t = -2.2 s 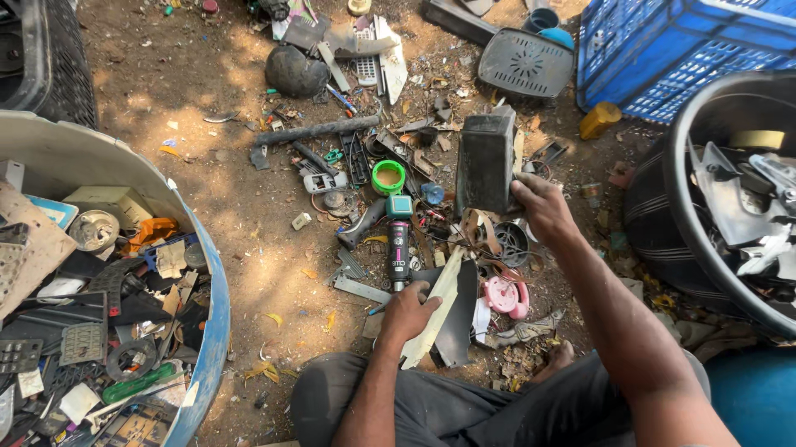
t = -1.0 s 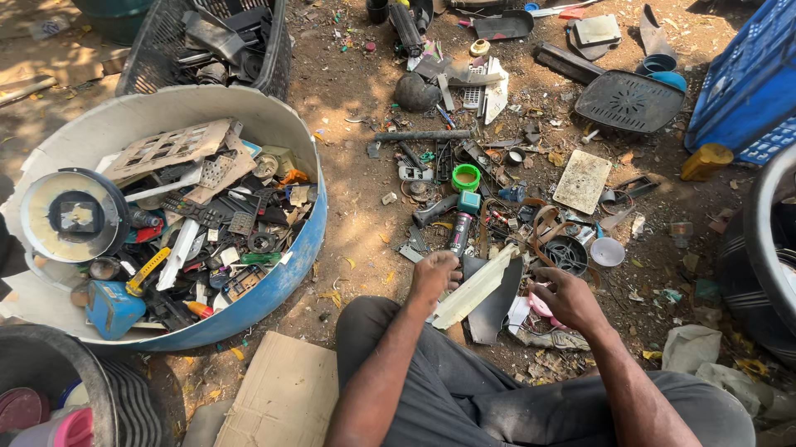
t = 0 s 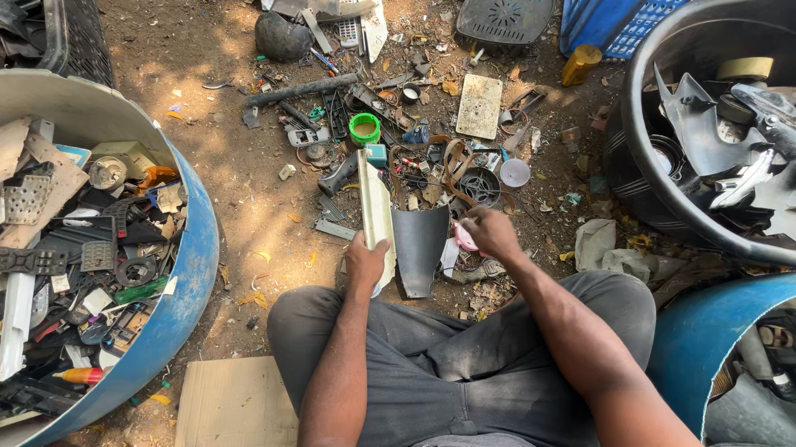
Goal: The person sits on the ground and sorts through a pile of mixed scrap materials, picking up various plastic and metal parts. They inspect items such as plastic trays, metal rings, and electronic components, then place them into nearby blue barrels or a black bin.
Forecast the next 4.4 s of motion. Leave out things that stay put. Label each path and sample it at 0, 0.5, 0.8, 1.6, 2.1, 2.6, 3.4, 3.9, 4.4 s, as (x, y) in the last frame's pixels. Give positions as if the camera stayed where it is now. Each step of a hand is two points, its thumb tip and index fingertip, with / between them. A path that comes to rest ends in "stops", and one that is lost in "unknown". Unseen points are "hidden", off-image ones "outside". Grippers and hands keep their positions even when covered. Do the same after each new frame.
long cream plastic strip: (376, 221) (421, 218) (433, 220) (106, 215) (92, 254) stops
curved dark grey plastic sheet: (419, 248) (443, 230) (458, 231) (476, 206) (430, 229) (411, 231) (398, 235) (400, 249) (371, 232)
round black plastic grille: (478, 189) (478, 189) (478, 189) (478, 189) (478, 189) (478, 189) (472, 192) (397, 230) (372, 226)
long camouflage-patterned piece: (479, 271) (479, 271) (479, 271) (479, 271) (479, 271) (479, 271) (479, 271) (479, 271) (489, 239)
left hand: (386, 241)/(374, 238) (422, 246)/(417, 235) (432, 249)/(430, 238) (180, 201)/(189, 186) (420, 250)/(413, 249) (392, 238)/(385, 228) (364, 226)/(374, 222) (392, 235)/(376, 221) (370, 230)/(353, 216)
right hand: (460, 221)/(468, 216) (453, 226)/(453, 232) (446, 243)/(441, 245) (486, 211)/(485, 207) (444, 242)/(446, 231) (437, 269)/(430, 260) (492, 174)/(483, 178) (481, 232)/(478, 229) (499, 238)/(486, 229)

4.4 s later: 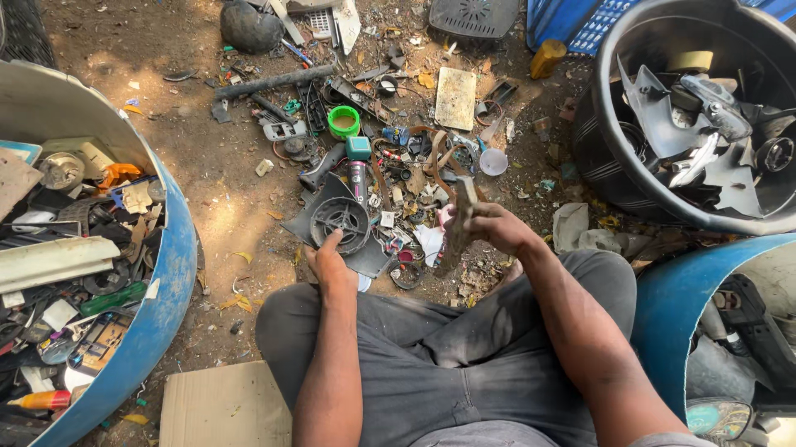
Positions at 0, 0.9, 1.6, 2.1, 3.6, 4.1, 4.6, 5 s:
curved dark grey plastic sheet: (341, 231) (332, 231) (313, 237) (321, 226) (275, 240) (368, 241) (415, 229) hidden
round black plastic grille: (340, 226) (335, 226) (316, 234) (323, 223) (278, 230) (377, 236) (444, 229) hidden
pink plastic toy: (446, 217) (436, 212) (490, 226) (436, 177) (107, 206) stops
long camouflage-patterned piece: (458, 227) (462, 239) (488, 181) (438, 238) (70, 324) stops
black and pink cylinder: (358, 180) (358, 180) (358, 180) (358, 180) (302, 188) (383, 191) (453, 215) (747, 293)
left hand: (338, 230)/(319, 219) (332, 232)/(310, 223) (316, 237)/(291, 236) (326, 224)/(298, 240) (287, 243)/(257, 245) (367, 224)/(364, 216) (427, 224)/(412, 203) (655, 325)/(667, 271)
right hand: (466, 226)/(452, 219) (446, 226)/(453, 219) (501, 200)/(508, 191) (448, 198)/(449, 170) (309, 182)/(297, 173) (373, 216)/(388, 174) (434, 245)/(434, 226) (757, 288)/(720, 205)

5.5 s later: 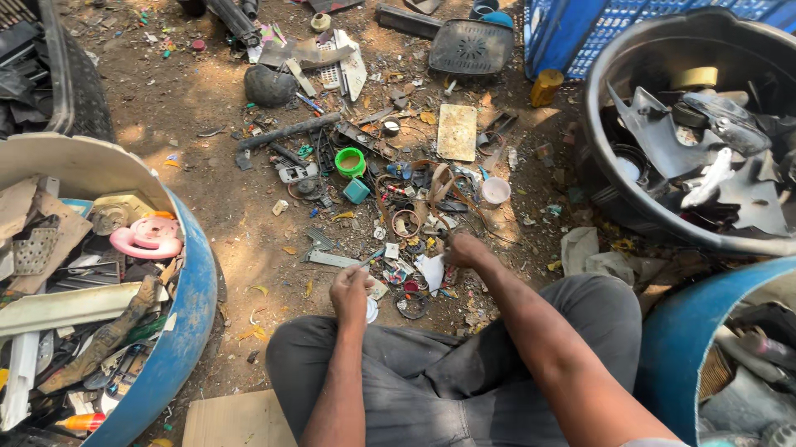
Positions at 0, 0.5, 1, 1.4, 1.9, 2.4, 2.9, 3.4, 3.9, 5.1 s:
brown strap: (440, 184) (396, 310) (401, 323) (432, 311) (388, 312) (398, 347) (487, 238) hidden hidden hidden
small white plastic jar: (369, 309) (369, 309) (369, 309) (369, 309) (369, 309) (369, 309) (369, 309) (372, 285) (395, 270) (400, 243)
left hand: (363, 271)/(361, 266) (412, 267)/(412, 263) (414, 396)/(422, 375) (425, 309)/(432, 276) (362, 281)/(385, 288) (403, 324)/(406, 315) (348, 255)/(351, 246) (380, 297)/(364, 282) (383, 266)/(364, 255) (355, 231)/(349, 229)
right hand: (441, 252)/(450, 248) (421, 424)/(433, 410) (412, 350)/(401, 326) (448, 306)/(439, 331) (446, 311)/(420, 252) (415, 333)/(410, 316) (552, 237)/(523, 225) (518, 237)/(517, 195) (471, 202)/(490, 200) (449, 164)/(468, 145)

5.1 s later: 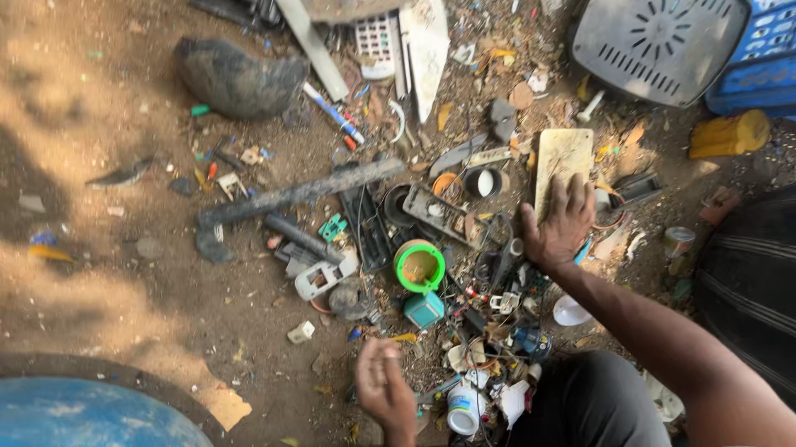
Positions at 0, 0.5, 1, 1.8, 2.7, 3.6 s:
rounded black plastic shell: (240, 79) (282, 57) outside outside outside hidden
black perforated tray: (659, 37) (659, 37) (659, 37) (611, 39) (604, 50) hidden
left hand: (389, 351)/(377, 337) (212, 57)/(164, 39) outside (290, 7)/outside (333, 39)/(275, 25) (414, 18)/(362, 22)
right hand: (524, 206)/(560, 176) (517, 222)/(545, 189) (530, 199)/(563, 163) (626, 52)/outside (620, 64)/outside outside

